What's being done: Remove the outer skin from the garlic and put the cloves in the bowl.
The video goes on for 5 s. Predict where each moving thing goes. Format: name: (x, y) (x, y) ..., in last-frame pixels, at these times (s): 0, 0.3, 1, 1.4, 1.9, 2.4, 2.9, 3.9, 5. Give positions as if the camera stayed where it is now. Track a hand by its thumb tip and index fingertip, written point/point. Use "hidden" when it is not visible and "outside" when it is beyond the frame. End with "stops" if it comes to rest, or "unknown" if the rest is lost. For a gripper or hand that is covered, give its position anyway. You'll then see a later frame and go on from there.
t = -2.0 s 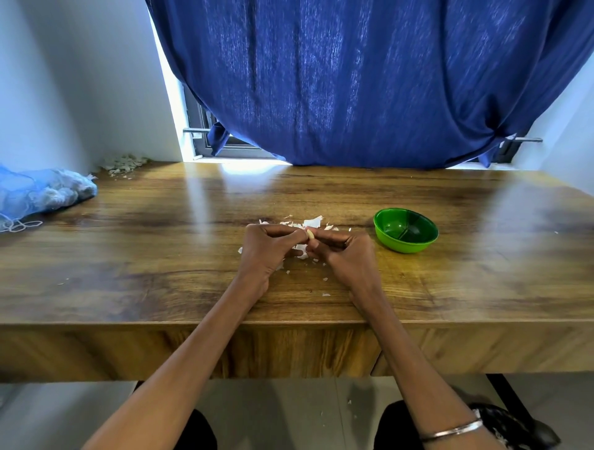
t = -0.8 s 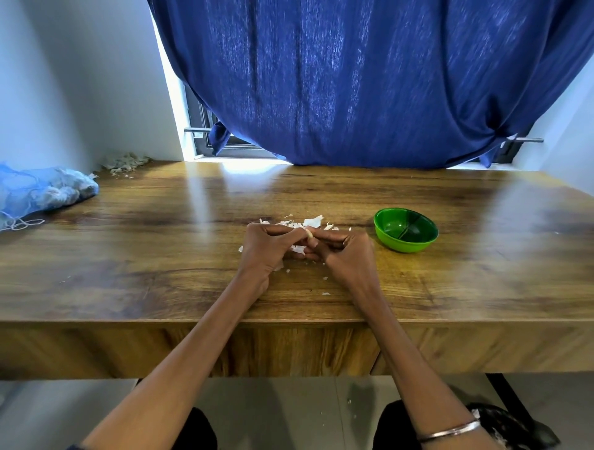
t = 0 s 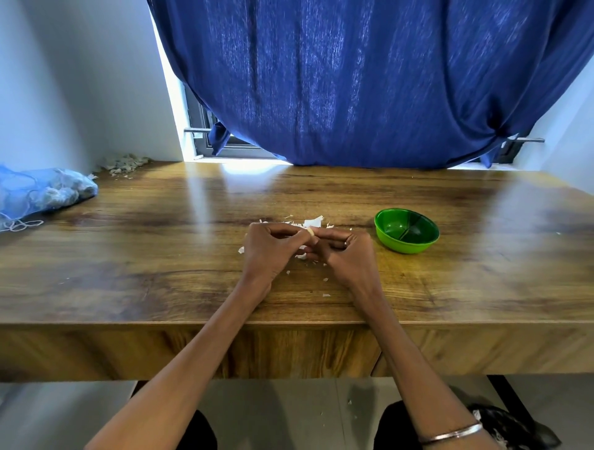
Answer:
pale garlic clove: (311, 232) (309, 236) (308, 237) (310, 231) (320, 229) (320, 234) (318, 228) (394, 228) (395, 232)
left hand: (313, 237)/(313, 235) (308, 241)/(308, 240) (307, 238)/(303, 236) (306, 234)/(309, 236) (292, 222)/(303, 233) (297, 232)/(301, 222) (286, 235)/(301, 220) (300, 221)/(305, 219) (295, 236)/(304, 230)
right hand: (310, 242)/(310, 231) (307, 243)/(308, 235) (308, 246)/(307, 236) (313, 239)/(312, 230) (321, 237)/(320, 228) (321, 234)/(320, 229) (318, 228)/(320, 220) (398, 222)/(398, 222) (314, 256)/(316, 244)

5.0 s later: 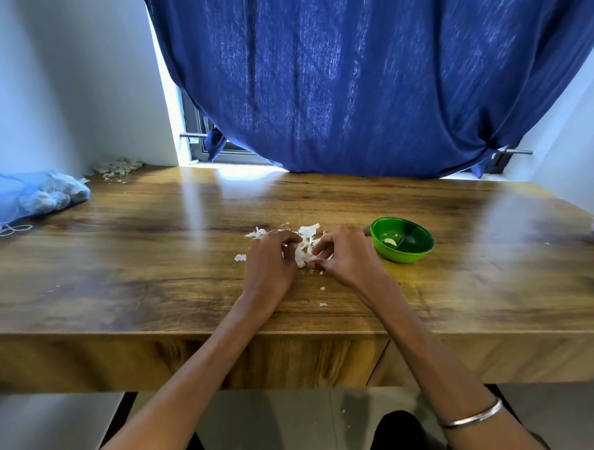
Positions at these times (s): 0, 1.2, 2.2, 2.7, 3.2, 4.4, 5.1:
left hand: (291, 244)/(301, 238) (306, 237)/(303, 234) (307, 240)/(310, 242) (300, 241)/(314, 237) (299, 233)/(308, 228) (285, 241)/(301, 237) (303, 243)/(308, 231)
right hand: (310, 264)/(313, 252) (313, 238)/(310, 239) (312, 245)/(309, 245) (314, 246)/(319, 242) (314, 233)/(311, 233) (303, 243)/(300, 241) (319, 235)/(313, 229)

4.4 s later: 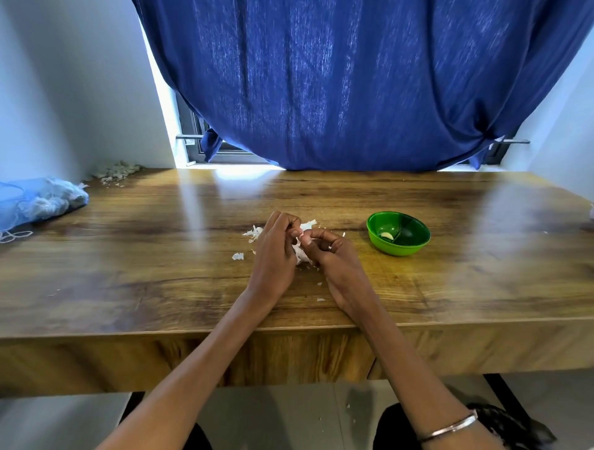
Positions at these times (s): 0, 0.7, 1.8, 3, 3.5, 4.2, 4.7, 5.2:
pinkish garlic clove: (304, 238) (316, 230) (310, 236) (311, 239) (311, 236) (309, 242) (310, 235) (312, 233)
left hand: (282, 239)/(297, 234) (300, 239)/(304, 227) (301, 235)/(302, 233) (303, 234)/(306, 232) (294, 236)/(304, 231) (301, 238)/(304, 237) (294, 238)/(302, 236) (301, 232)/(299, 228)
right hand: (300, 239)/(296, 238) (315, 231)/(309, 225) (307, 237)/(303, 233) (307, 243)/(299, 242) (307, 238)/(301, 237) (305, 246)/(305, 244) (307, 239)/(301, 233) (312, 235)/(307, 227)

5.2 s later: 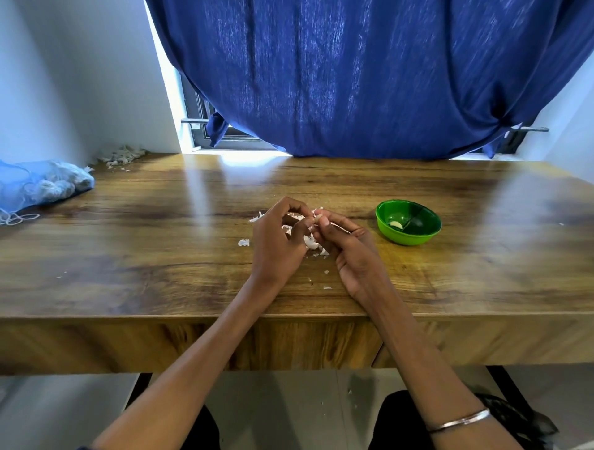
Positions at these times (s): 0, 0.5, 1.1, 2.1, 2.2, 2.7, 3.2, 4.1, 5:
left hand: (309, 219)/(306, 215) (317, 224)/(313, 219) (300, 231)/(311, 225) (303, 218)/(309, 211) (307, 218)/(313, 214) (311, 220)/(312, 212) (312, 219)/(318, 210) (311, 231)/(315, 228) (307, 221)/(312, 220)
right hand: (319, 222)/(315, 213) (318, 222)/(319, 215) (315, 228)/(314, 230) (312, 229)/(316, 220) (312, 227)/(317, 219) (311, 229)/(315, 222) (313, 230)/(315, 222) (309, 236)/(313, 229) (313, 232)/(315, 227)

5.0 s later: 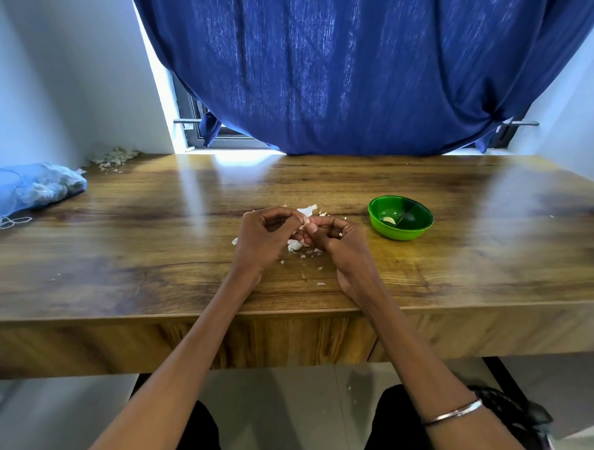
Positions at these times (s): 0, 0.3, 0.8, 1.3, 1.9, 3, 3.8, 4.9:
left hand: (300, 218)/(304, 217) (305, 224)/(303, 223) (305, 226)/(304, 232) (297, 217)/(299, 226) (302, 219)/(303, 215) (299, 232)/(306, 230) (297, 224)/(302, 228) (302, 221)/(302, 222)

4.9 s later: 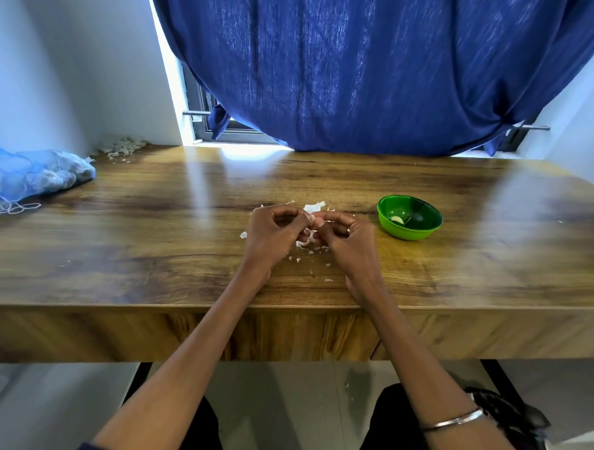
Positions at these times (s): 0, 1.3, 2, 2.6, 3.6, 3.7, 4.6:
pinkish garlic clove: (314, 220) (328, 215) (319, 220) stops
left hand: (311, 217)/(312, 218) (311, 231)/(316, 221) (313, 222)/(316, 217) stops
right hand: (314, 222)/(314, 215) (328, 218)/(328, 209) (319, 222)/(320, 214) (316, 227)/(316, 219) (319, 224)/(319, 217) (316, 225)/(317, 217) (315, 229)/(318, 224)

